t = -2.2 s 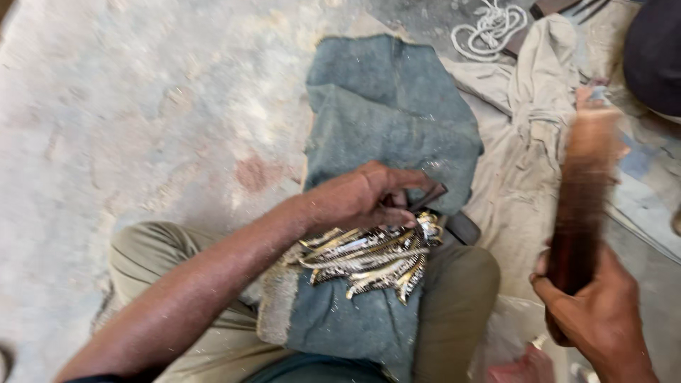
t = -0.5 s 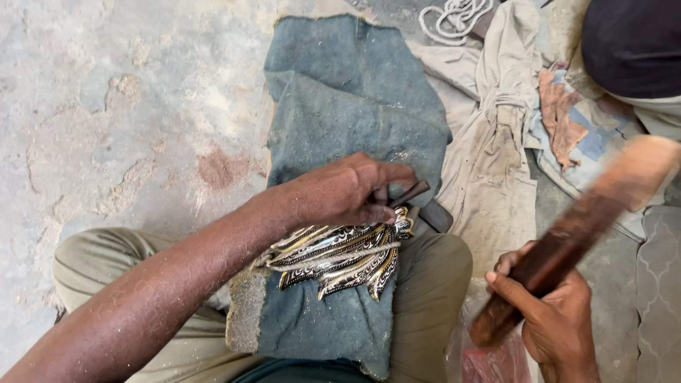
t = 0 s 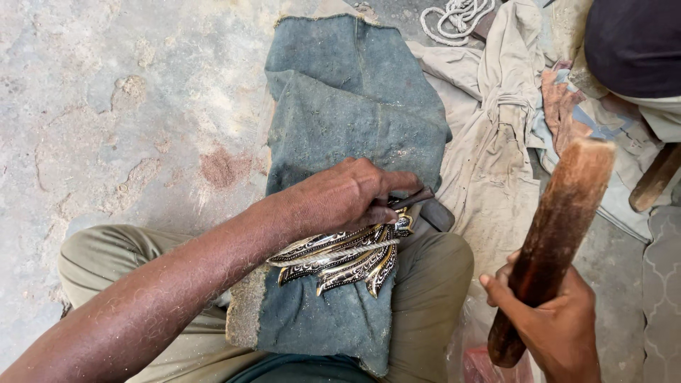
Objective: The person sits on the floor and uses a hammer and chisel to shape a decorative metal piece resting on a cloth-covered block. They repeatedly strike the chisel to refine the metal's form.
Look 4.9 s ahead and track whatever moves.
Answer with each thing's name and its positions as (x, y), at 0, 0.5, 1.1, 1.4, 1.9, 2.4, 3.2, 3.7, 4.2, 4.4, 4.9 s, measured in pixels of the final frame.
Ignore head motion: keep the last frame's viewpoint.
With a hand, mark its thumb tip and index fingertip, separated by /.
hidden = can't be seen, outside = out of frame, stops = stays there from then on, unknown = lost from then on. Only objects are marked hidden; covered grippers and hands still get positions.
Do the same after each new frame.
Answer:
wooden mallet stick: (553, 250) (508, 262) (532, 273) (489, 274) (486, 274) (521, 283) (541, 290) (506, 294) (506, 293) (542, 288) (564, 273)
small steel chisel: (412, 199) (412, 205) (412, 212) (415, 214) (415, 215) (417, 220) (420, 210) (421, 223) (424, 207) (419, 208) (410, 187)
left hand: (400, 221)/(421, 187) (392, 229)/(421, 190) (392, 233)/(425, 200) (389, 237)/(425, 207) (393, 237)/(430, 210) (393, 238)/(434, 209) (397, 231)/(432, 197) (391, 238)/(432, 215) (399, 230)/(426, 208) (398, 231)/(430, 199) (401, 211)/(410, 181)
right hand: (483, 287)/(498, 260) (474, 292)/(488, 278) (469, 300)/(482, 285) (467, 301)/(481, 289) (467, 297)/(484, 288) (472, 304)/(488, 294) (485, 310)/(507, 288) (457, 319)/(472, 305) (451, 312)/(463, 299) (476, 300)/(492, 292) (505, 285)/(526, 268)

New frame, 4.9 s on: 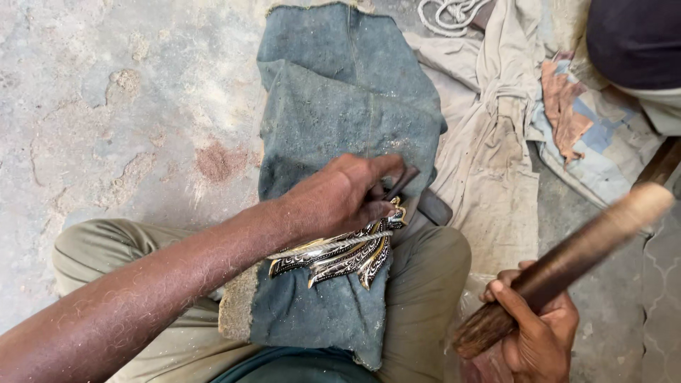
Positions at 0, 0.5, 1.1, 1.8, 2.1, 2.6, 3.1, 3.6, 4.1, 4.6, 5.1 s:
wooden mallet stick: (562, 271) (517, 196) (489, 204) (484, 201) (518, 193) (550, 205) (592, 229) (545, 210) (510, 263) (464, 261) (472, 261)
small steel chisel: (400, 184) (389, 183) (397, 185) (396, 188) (395, 192) (398, 194) (401, 192) (405, 195) (344, 207) (297, 292) (284, 305)
pale holding cord: (335, 244) (335, 244) (335, 244) (335, 244) (335, 244) (335, 244) (335, 244) (335, 244) (335, 244) (338, 270) (336, 275)
left hand: (391, 208)/(400, 178) (386, 209)/(391, 178) (390, 212)/(396, 178) (387, 216)/(398, 173) (389, 217)/(399, 174) (389, 219)/(401, 180) (391, 218)/(403, 178) (390, 223)/(407, 181) (329, 237)/(339, 203) (290, 296)/(307, 264) (280, 306)/(289, 283)
right hand: (501, 284)/(522, 266) (531, 251)/(538, 223) (524, 252)/(524, 226) (512, 254)/(512, 226) (509, 256)/(514, 229) (511, 263)/(511, 238) (523, 263)/(537, 234) (522, 257)/(532, 230) (471, 292)/(482, 272) (439, 284)/(449, 268) (447, 283)/(457, 266)

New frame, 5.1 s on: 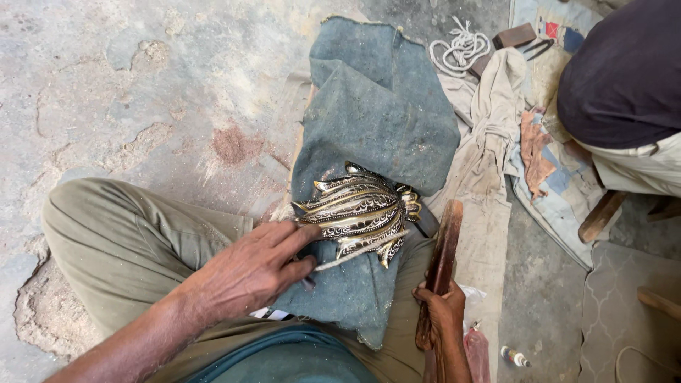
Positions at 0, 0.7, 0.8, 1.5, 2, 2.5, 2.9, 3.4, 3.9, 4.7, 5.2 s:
wooden mallet stick: (439, 272) (457, 279) (471, 278) (487, 104) (405, 84) (390, 98) (390, 132) (387, 99) (419, 135) (575, 243) (494, 276)
small steel chisel: (304, 277) (350, 162) (352, 164) (344, 165) (335, 164) (338, 166) (340, 166) (341, 166) (341, 163) (390, 206) (393, 187)
pale holding cord: (360, 252) (365, 231) stops
left hand: (301, 277)/(312, 257) (350, 186)/(344, 182) (355, 187)/(352, 174) (350, 192)/(335, 174) (347, 189)/(332, 175) (348, 189)/(336, 173) (347, 190)/(338, 166) (349, 190)/(341, 169) (349, 184)/(346, 154) (372, 225)/(403, 202) (379, 205)/(409, 182)
right hand: (416, 290)/(425, 276) (431, 291)/(441, 284) (448, 290)/(459, 281) (473, 177)/(489, 132) (460, 124)/(448, 87) (452, 138)/(432, 100) (451, 151)/(425, 111) (448, 147)/(423, 108) (480, 156)/(465, 113) (488, 307)/(506, 284) (460, 318)/(472, 303)

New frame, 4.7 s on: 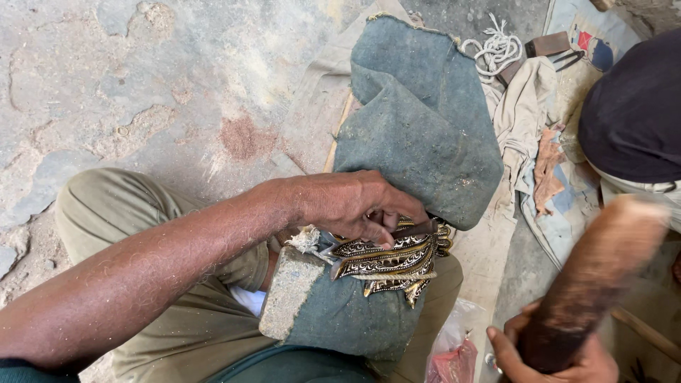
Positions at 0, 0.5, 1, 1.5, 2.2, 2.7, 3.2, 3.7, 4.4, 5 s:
wooden mallet stick: (591, 287) (493, 297) (556, 313) (571, 330) (469, 308) (615, 241) (493, 214) (570, 236) (492, 322) (450, 312)
small steel chisel: (411, 230) (422, 216) (420, 221) (425, 233) (402, 181) (413, 189) (407, 188) (426, 193) (436, 238) (435, 240)
left hand: (389, 250)/(425, 227) (405, 235)/(440, 212) (399, 243)/(429, 218) (397, 249)/(439, 229) (395, 208)/(415, 175) (399, 217)/(413, 182) (397, 215)/(409, 179) (414, 221)/(435, 185) (411, 249)/(447, 231) (408, 247)/(445, 235)
right hand: (490, 335)/(512, 316) (455, 334)/(467, 319) (472, 339)/(498, 315) (464, 340)/(486, 330) (432, 332)/(445, 311) (522, 290)/(545, 266) (542, 262)/(550, 233) (514, 283)/(528, 267) (430, 342)/(453, 317) (426, 351)/(445, 331)

